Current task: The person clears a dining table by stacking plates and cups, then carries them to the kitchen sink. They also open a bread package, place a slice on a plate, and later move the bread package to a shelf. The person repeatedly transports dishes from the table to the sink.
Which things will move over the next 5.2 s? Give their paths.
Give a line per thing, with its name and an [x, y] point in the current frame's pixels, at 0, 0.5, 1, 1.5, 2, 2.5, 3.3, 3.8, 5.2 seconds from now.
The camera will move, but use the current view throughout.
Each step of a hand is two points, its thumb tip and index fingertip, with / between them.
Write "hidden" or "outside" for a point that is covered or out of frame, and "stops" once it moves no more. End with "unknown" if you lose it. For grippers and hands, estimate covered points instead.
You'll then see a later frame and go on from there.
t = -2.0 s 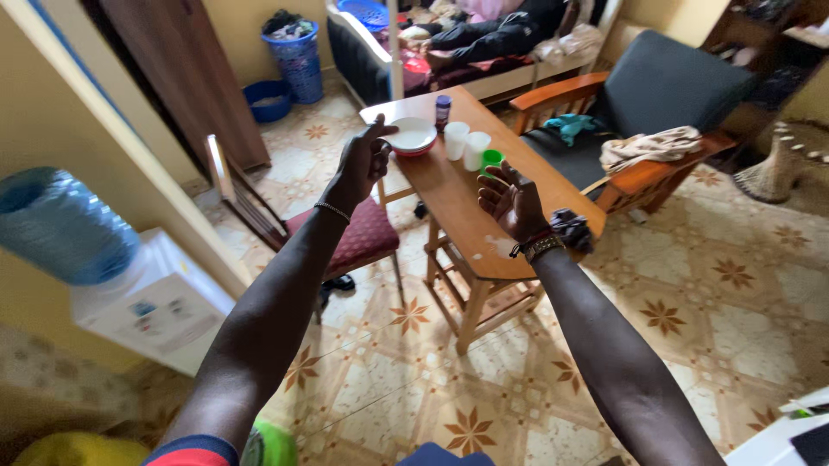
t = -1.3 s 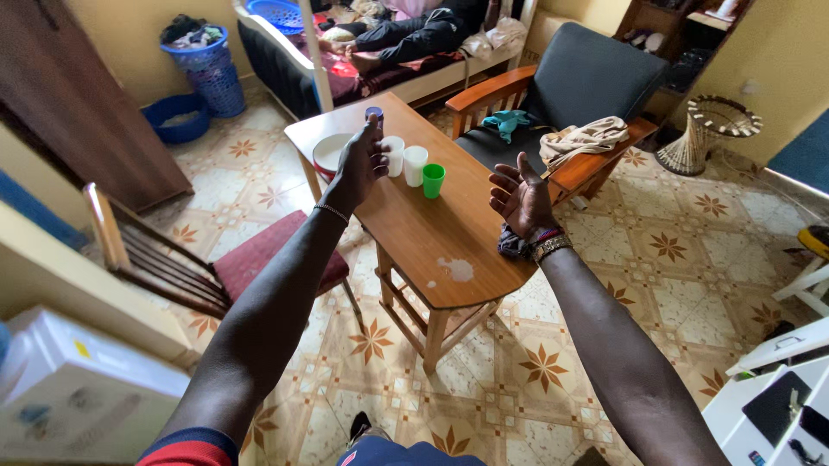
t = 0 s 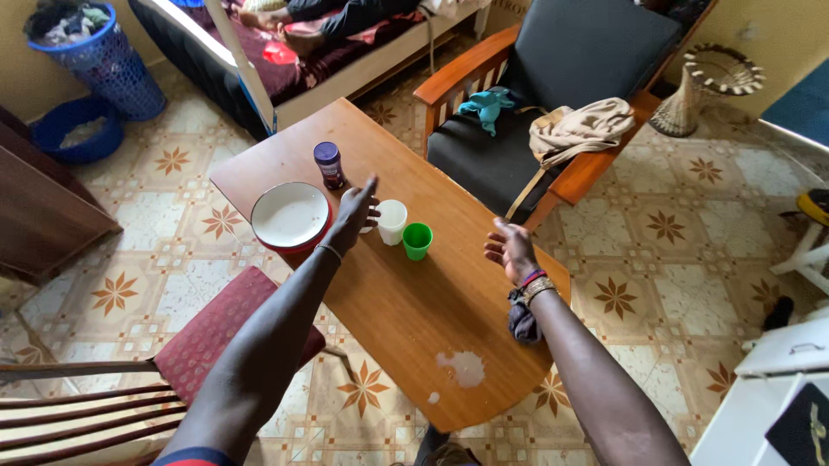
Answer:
green plastic cup: [417, 241] [417, 241] [416, 238] [434, 231] [391, 242] [287, 274] [149, 314] [134, 357] outside
white plastic cup: [391, 221] [391, 221] [390, 219] [395, 226] [333, 217] [169, 268] outside outside hidden
left hand: [371, 178]/[375, 200] [384, 203]/[375, 206] [393, 231]/[386, 226] [382, 220]/[381, 221] [294, 221]/[297, 213] [77, 276]/[139, 240] outside outside unknown
right hand: [498, 222]/[500, 231] [415, 248]/[437, 216] [411, 261]/[418, 223] [425, 246]/[439, 212] [393, 239]/[403, 212] [295, 252]/[296, 226] [150, 265]/[128, 275] [131, 299]/[93, 323] outside

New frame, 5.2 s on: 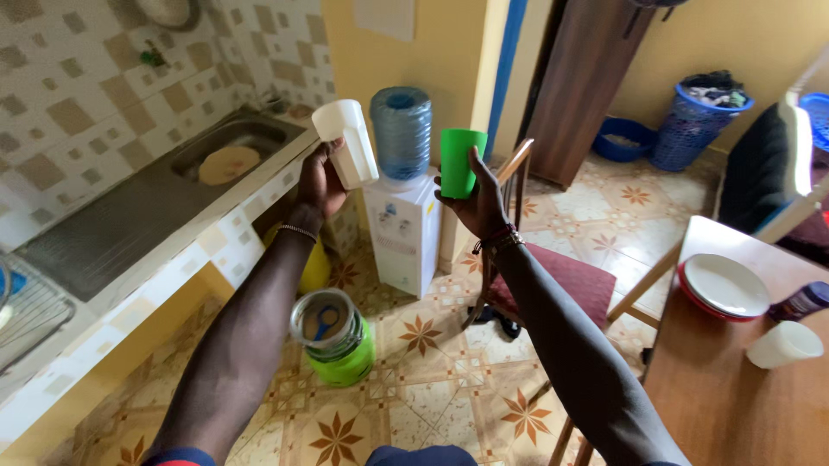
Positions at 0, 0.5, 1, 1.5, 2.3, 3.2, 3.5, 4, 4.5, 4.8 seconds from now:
green plastic cup: [460, 163] [369, 137] [298, 157] [248, 146] [229, 111] [229, 116] [222, 119] [225, 133] [228, 149] [227, 162]
white plastic cup: [347, 144] [260, 134] [188, 165] [140, 163] [135, 127] [155, 130] [161, 134] [194, 147] [208, 160] [197, 154]
left hand: [336, 140]/[345, 133] [243, 134]/[258, 126] [173, 165]/[189, 157] [126, 163]/[136, 156] [135, 125]/[128, 121] [152, 125]/[144, 125] [162, 129]/[151, 128] [195, 144]/[184, 136] [204, 157]/[196, 154] [183, 130]/[181, 136]
right hand: [476, 150]/[452, 155] [373, 136]/[362, 136] [301, 153]/[293, 157] [246, 142]/[241, 147] [228, 112]/[222, 108] [221, 116]/[231, 107] [211, 122]/[229, 109] [216, 138]/[230, 119] [222, 155]/[233, 135] [224, 132]/[238, 129]

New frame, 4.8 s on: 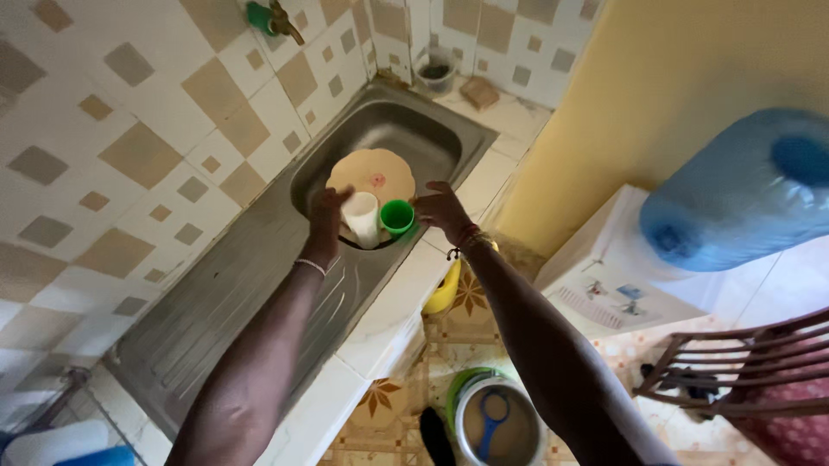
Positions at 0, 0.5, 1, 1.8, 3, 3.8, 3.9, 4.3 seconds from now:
left hand: [353, 193]/[343, 195] [329, 158]/[366, 152] [440, 204]/[479, 186] outside outside outside outside outside
right hand: [418, 204]/[427, 186] [559, 186]/[526, 189] [786, 318]/[693, 279] outside unknown

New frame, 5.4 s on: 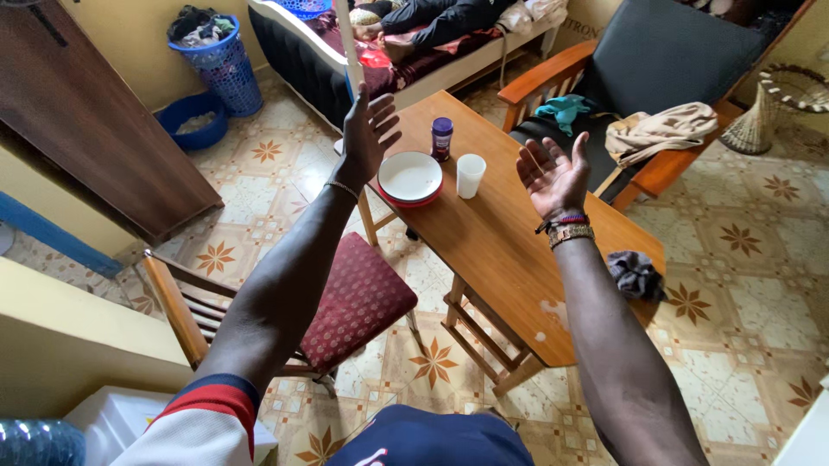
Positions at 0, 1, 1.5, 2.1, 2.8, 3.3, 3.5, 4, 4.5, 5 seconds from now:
white plastic cup: [469, 175] [469, 175] [469, 175] [458, 166] [454, 170] [455, 167] [456, 158] [448, 137] [432, 112] [389, 123]
white dark-rimmed plate: [409, 176] [409, 176] [409, 176] [402, 167] [402, 175] [400, 170] [399, 168] [384, 139] [346, 132] [252, 180]
left hand: [360, 89]/[392, 97] [388, 104]/[403, 121] [375, 123]/[382, 140] [379, 160]/[374, 165] [372, 176]/[367, 174] [375, 171]/[374, 171] [374, 167]/[376, 170] [360, 133]/[365, 136] [305, 138]/[308, 137] [189, 206]/[190, 202]
right hand: [588, 134]/[546, 138] [528, 123]/[507, 138] [485, 146]/[480, 156] [452, 164]/[468, 158] [443, 177]/[464, 160] [443, 175]/[463, 158] [444, 165]/[465, 150] [450, 129]/[462, 129] [437, 99]/[441, 95] [382, 101]/[377, 95]

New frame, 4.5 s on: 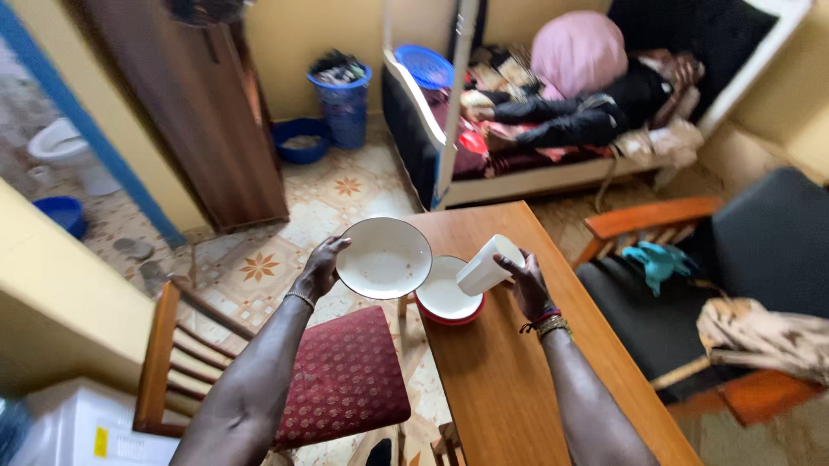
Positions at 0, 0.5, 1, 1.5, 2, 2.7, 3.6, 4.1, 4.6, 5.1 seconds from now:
white plastic cup: [490, 265] [423, 278] [256, 338] outside outside hidden outside outside outside outside
white dark-rimmed plate: [383, 258] [256, 275] [34, 427] outside hidden hidden outside outside outside outside
left hand: [347, 239]/[353, 237] [192, 282]/[199, 275] outside outside unknown
right hand: [500, 257]/[509, 246] [424, 258]/[429, 238] [241, 317]/[252, 287] outside unknown

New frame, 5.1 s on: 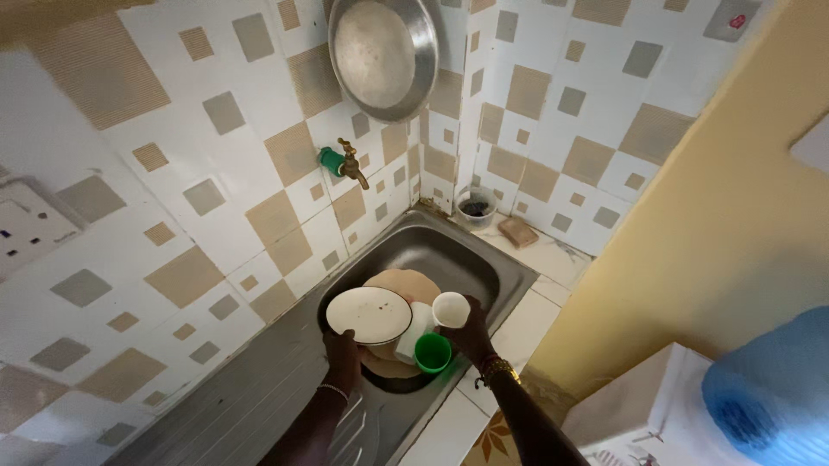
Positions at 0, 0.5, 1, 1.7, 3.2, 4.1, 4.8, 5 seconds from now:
white plastic cup: [449, 312] [445, 311] [462, 324] [478, 309] [478, 309] hidden hidden hidden
left hand: [353, 331]/[338, 330] [365, 325]/[370, 331] [389, 351]/[374, 318] [423, 271]/[467, 272] outside unknown
right hand: [437, 331]/[459, 295] [436, 333]/[459, 292] [469, 333]/[492, 307] [750, 387]/[659, 351] unknown

